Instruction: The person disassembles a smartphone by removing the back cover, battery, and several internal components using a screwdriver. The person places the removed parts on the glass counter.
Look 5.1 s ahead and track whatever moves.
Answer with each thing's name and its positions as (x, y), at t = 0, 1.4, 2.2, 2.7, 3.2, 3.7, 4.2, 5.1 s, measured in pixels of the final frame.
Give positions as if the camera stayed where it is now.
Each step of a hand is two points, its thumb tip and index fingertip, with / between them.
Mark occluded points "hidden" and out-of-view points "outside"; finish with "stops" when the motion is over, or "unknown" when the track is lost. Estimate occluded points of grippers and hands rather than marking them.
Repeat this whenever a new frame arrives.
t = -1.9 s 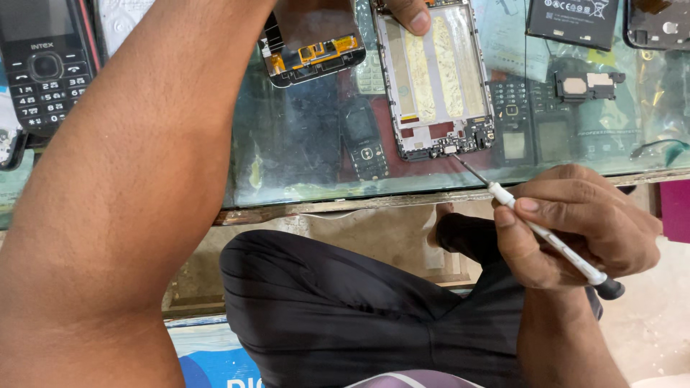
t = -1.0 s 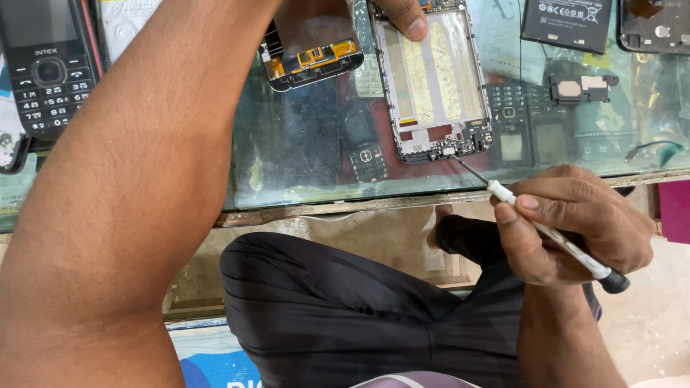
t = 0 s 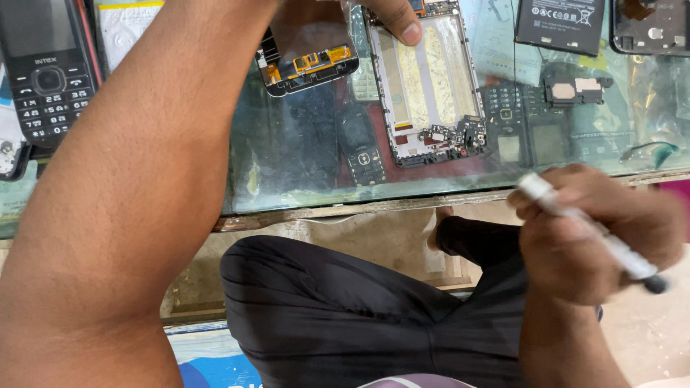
white precision screwdriver with black cap: (582, 221) (664, 129) (665, 120) outside outside outside outside outside
small charging port circuit board: (454, 135) (535, 157) (542, 135) stops
opened smartphone chassis with motherboard: (424, 64) (424, 64) (424, 64) (424, 64) (424, 64) (450, 64) (449, 64) (442, 77)
right hand: (538, 199)/(560, 200) (566, 174)/(627, 145) (575, 157)/(627, 143) outside unknown

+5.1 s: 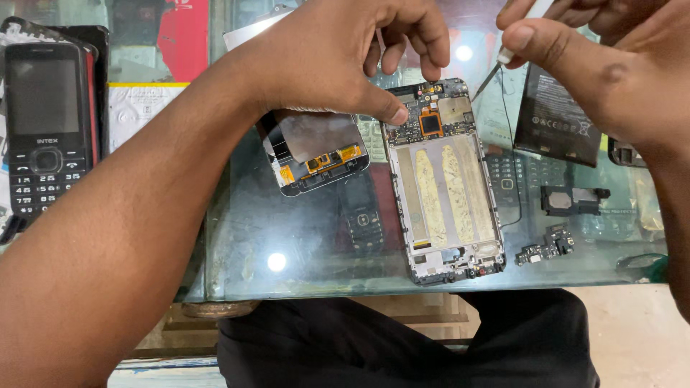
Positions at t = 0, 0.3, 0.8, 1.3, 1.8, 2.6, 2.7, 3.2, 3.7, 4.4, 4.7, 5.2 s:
white precision screwdriver with black cap: (526, 24) (530, 46) (520, 53) (524, 54) (540, 61) (540, 52) (546, 57) (535, 47) (537, 47) (547, 43) (540, 46) (539, 41)
opened smartphone chassis with motherboard: (442, 179) (446, 177) (445, 176) (441, 175) (437, 169) stops
left hand: (399, 131)/(444, 67) (393, 129)/(434, 69) (398, 127)/(434, 70) (396, 146)/(437, 64) (393, 143)/(433, 68) (389, 143)/(428, 70) (389, 144)/(428, 69) (392, 143)/(431, 66) (392, 142)/(431, 69) stops
right hand: (526, 36)/(518, 38) (509, 69)/(521, 67) (506, 76)/(519, 69) (507, 88)/(526, 55) (517, 74)/(516, 78) (534, 47)/(540, 40) (541, 60)/(542, 30) (538, 52)/(559, 11) (513, 59)/(528, 17) (528, 52)/(551, 26) (525, 65)/(542, 32) (530, 50)/(549, 34)

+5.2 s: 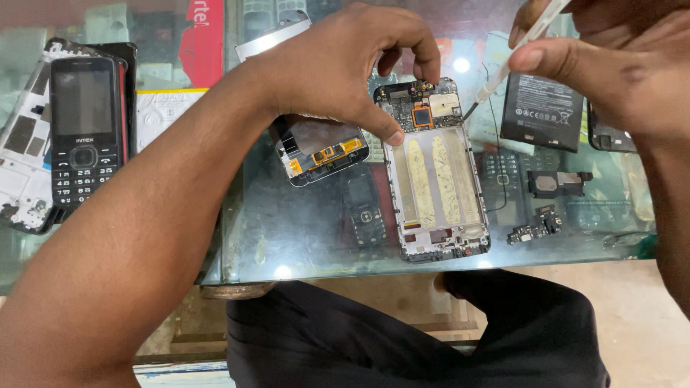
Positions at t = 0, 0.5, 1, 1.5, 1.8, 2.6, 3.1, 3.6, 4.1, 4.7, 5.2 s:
white precision screwdriver with black cap: (520, 51) (523, 60) (521, 58) (529, 50) (526, 48) (527, 51) (531, 51) (531, 40) (532, 34) (538, 39) outside
right hand: (512, 59)/(528, 44) (508, 57)/(515, 37) (510, 69)/(522, 42) (532, 50)/outside (524, 56)/outside (532, 49)/outside (527, 47)/outside (528, 44)/outside (534, 31)/outside (554, 37)/(564, 21) (507, 101)/(498, 75)

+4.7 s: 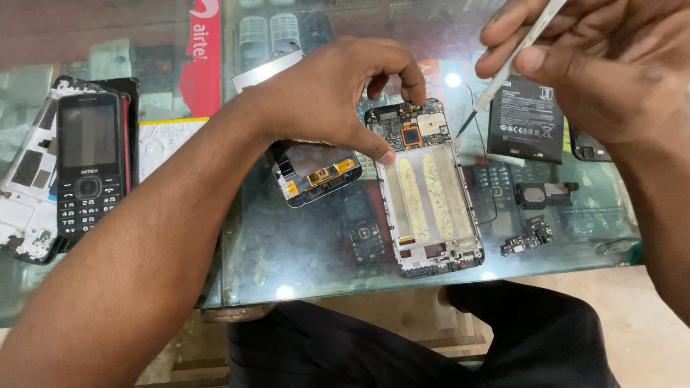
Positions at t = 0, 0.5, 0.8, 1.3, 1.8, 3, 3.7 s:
white precision screwdriver with black cap: (511, 63) (524, 26) (487, 85) (488, 90) outside (471, 44) (419, 82)
left hand: (384, 166)/(416, 101) (383, 165)/(413, 103) (382, 165)/(414, 102) (384, 164)/(416, 102) (382, 161)/(412, 97) (375, 141)/(407, 99) (379, 145)/(421, 82)
right hand: (526, 60)/(533, 45) (488, 119)/(477, 96) (478, 148)/(453, 131) (480, 138)/(458, 126) (679, 96)/(689, 96) (457, 50)/(466, 43) (417, 106)/(457, 16)

